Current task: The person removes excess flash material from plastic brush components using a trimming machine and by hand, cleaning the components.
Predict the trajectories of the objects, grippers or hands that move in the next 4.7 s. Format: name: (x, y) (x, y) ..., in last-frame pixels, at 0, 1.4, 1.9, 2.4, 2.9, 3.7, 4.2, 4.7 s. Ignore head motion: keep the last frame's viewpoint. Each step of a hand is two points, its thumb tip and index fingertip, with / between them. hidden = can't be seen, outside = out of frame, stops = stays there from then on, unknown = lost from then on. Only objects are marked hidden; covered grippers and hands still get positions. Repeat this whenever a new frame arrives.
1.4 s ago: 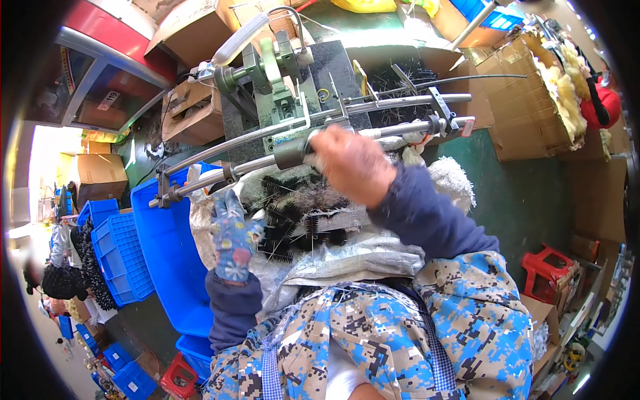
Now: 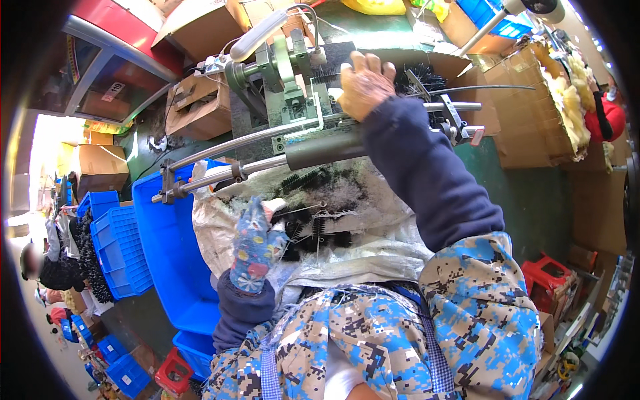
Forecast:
black wire-stem brush: (288, 212) (340, 95) (318, 72) (320, 75) (322, 77) (322, 77) hidden hidden
black wire-stem brush: (298, 182) (298, 182) (305, 180) (303, 201) (292, 207) (282, 210) (281, 211) (320, 97)
left hand: (281, 231)/(268, 196) (288, 219)/(271, 191) (296, 194)/(291, 166) (300, 218)/(283, 188) (297, 219)/(287, 196) (276, 215)/(283, 202) (286, 215)/(285, 196) (291, 218)/(292, 211)
right hand: (343, 88)/(347, 71) (352, 115)/(356, 97) (328, 85)/(326, 82) (323, 81)/(321, 79) (342, 97)/(350, 76) (351, 84)/(355, 73) (361, 73)/(371, 68) (335, 102)/(331, 98)

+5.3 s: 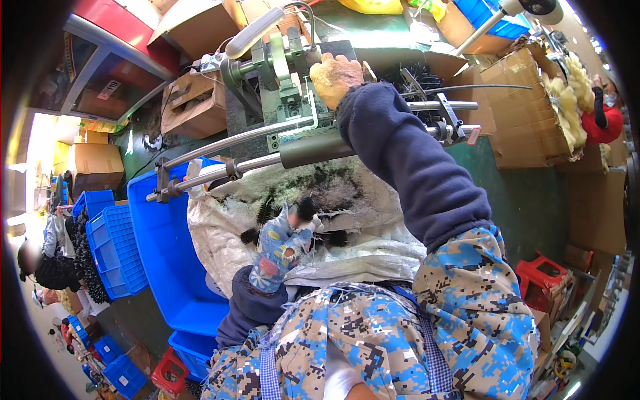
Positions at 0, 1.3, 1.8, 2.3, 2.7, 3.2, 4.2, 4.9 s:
sliding machine carriage with dark grip: (320, 149) (320, 148) (320, 148) (320, 148) (320, 148) (320, 148) (282, 156) (321, 148)
black wire-stem brush: (306, 209) (293, 204) (275, 204) (323, 87) hidden hidden hidden (319, 74)
black wire-stem brush: hidden hidden hidden hidden hidden hidden (272, 211) (279, 200)
left hand: (313, 226)/(313, 217) (304, 218)/(307, 203) (296, 216)/(304, 205) (290, 261)/(287, 218) (267, 226)/(269, 200) (272, 202)/(276, 185) (270, 220)/(276, 210) (287, 218)/(288, 208)
right hand: (320, 80)/(319, 77) (358, 83)/(358, 71) (372, 97)/(375, 85) (330, 100)/(324, 89) (325, 77)/(325, 74) (325, 79)/(325, 76) (300, 105)/(309, 84) (362, 76)/(355, 71)

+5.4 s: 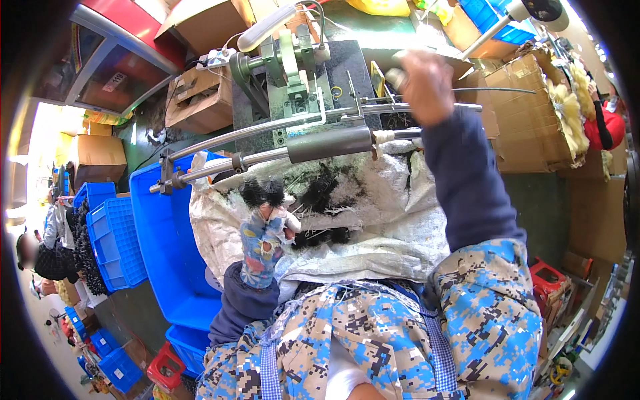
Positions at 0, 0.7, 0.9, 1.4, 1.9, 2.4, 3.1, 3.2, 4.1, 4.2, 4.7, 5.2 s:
sliding machine carriage with dark grip: (329, 144) (329, 144) (329, 144) (329, 144) (329, 144) (329, 144) (286, 153) (277, 154) (328, 145) stops
black wire-stem brush: (273, 192) (325, 72) hidden hidden hidden (326, 72) hidden hidden hidden hidden hidden hidden
black wire-stem brush: (252, 192) (274, 185) (293, 193) (284, 192) (288, 191) (292, 194) (293, 194) (293, 193) (294, 185) (311, 182) hidden hidden
black wire-stem brush: hidden hidden hidden hidden hidden hidden hidden hidden (254, 191) (265, 189) (304, 192) (301, 189)
left hand: (283, 209)/(292, 203) (285, 204)/(287, 189) (291, 215)/(287, 195) (291, 215)/(292, 205) (292, 211)/(300, 210) (301, 219)/(303, 211) (300, 215)/(312, 212) (301, 214)/(312, 212) (296, 210)/(298, 200) (307, 208)/(308, 198) (319, 225)/(321, 222) (304, 214)/(313, 213)
right hand: (398, 81)/(400, 66) (345, 77)/(342, 73) (337, 78)/(337, 72) (336, 78)/(334, 75) (334, 77)/(333, 74) (342, 82)/(347, 70) (312, 103)/(316, 86) (308, 104)/(312, 86) (393, 69)/(401, 63) (326, 165)/(329, 139) (345, 89)/(344, 75) (334, 77)/(331, 72)

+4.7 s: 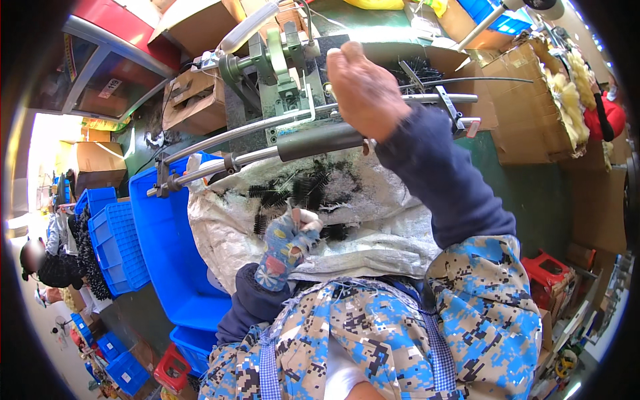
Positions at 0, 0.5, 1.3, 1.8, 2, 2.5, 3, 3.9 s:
sliding machine carriage with dark grip: (319, 142) (319, 142) (319, 142) (319, 142) (321, 140) (294, 145) (324, 140) (324, 140)
black wire-stem brush: (301, 188) (298, 186) (297, 188) (289, 191) (312, 182) (298, 191) (256, 188) hidden
left hand: (317, 221)/(318, 218) (300, 210)/(310, 210) (307, 209)/(317, 207) (301, 209)/(311, 206) (322, 207)/(332, 202) (310, 215)/(318, 212) (263, 204)/(287, 199) (315, 212)/(308, 178)
right hand: (339, 83)/(338, 70) (328, 72)/(326, 67) (329, 71)/(323, 71) (349, 84)/(354, 64) (346, 93)/(349, 74) (322, 97)/(326, 81) (371, 59)/(368, 55) (336, 72)/(333, 67)

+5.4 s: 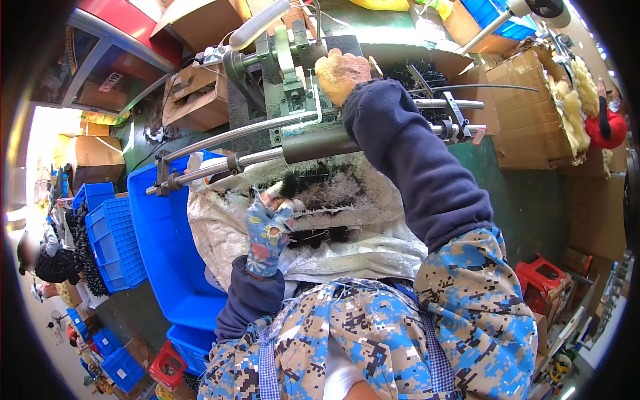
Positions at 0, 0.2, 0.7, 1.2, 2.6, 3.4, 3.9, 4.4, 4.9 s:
black wire-stem brush: (289, 186) (294, 189) (285, 187) (296, 185) (296, 185) (355, 100) hidden hidden (327, 70)
black wire-stem brush: hidden hidden hidden hidden hidden hidden hidden (299, 173) (282, 190)
black wire-stem brush: hidden hidden hidden hidden hidden hidden hidden (296, 192) (264, 194)
left hand: (287, 203)/(287, 182) (293, 204)/(290, 187) (307, 214)/(303, 206) (313, 210)/(310, 204) (295, 204)/(297, 197) (297, 185)/(299, 162) (292, 188)/(289, 167) (271, 197)/(284, 190) (272, 217)/(285, 203)
right hand: (328, 74)/(329, 71) (329, 73)/(333, 70) (329, 74)/(327, 71) (349, 94)/(355, 71) (366, 68)/(363, 62) (350, 106)/(341, 89) (331, 73)/(330, 71) (332, 75)/(333, 73) (351, 89)/(357, 69)

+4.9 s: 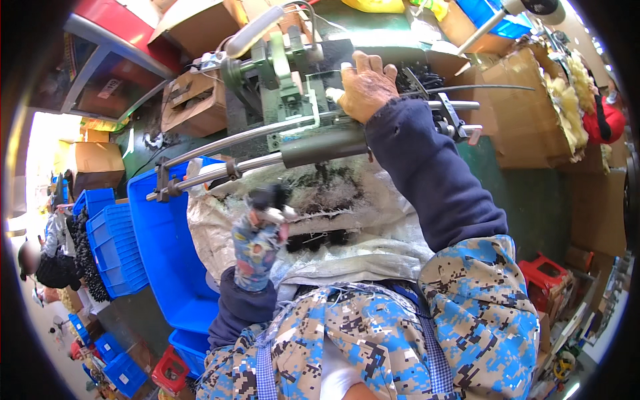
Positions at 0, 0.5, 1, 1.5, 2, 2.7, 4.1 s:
sliding machine carriage with dark grip: (323, 148) (268, 159) (319, 147) stops
black wire-stem brush: (278, 194) (292, 190) (295, 179) (304, 176) (311, 72) hidden (414, 14)
black wire-stem brush: (260, 198) (270, 198) (276, 202) (290, 214) (305, 176) (317, 184) (240, 189)
left hand: (269, 221)/(281, 206) (275, 231)/(296, 208) (275, 236)/(302, 209) (286, 216)/(309, 204) (312, 217)/(319, 206) (306, 212)/(319, 213) (252, 216)/(276, 223)
right hand: (343, 91)/(349, 72) (299, 103)/(304, 85) (361, 68)/(357, 59) (318, 176)/(312, 160) (329, 77)/(326, 71) (325, 82)/(326, 72) (392, 45)/(392, 41)

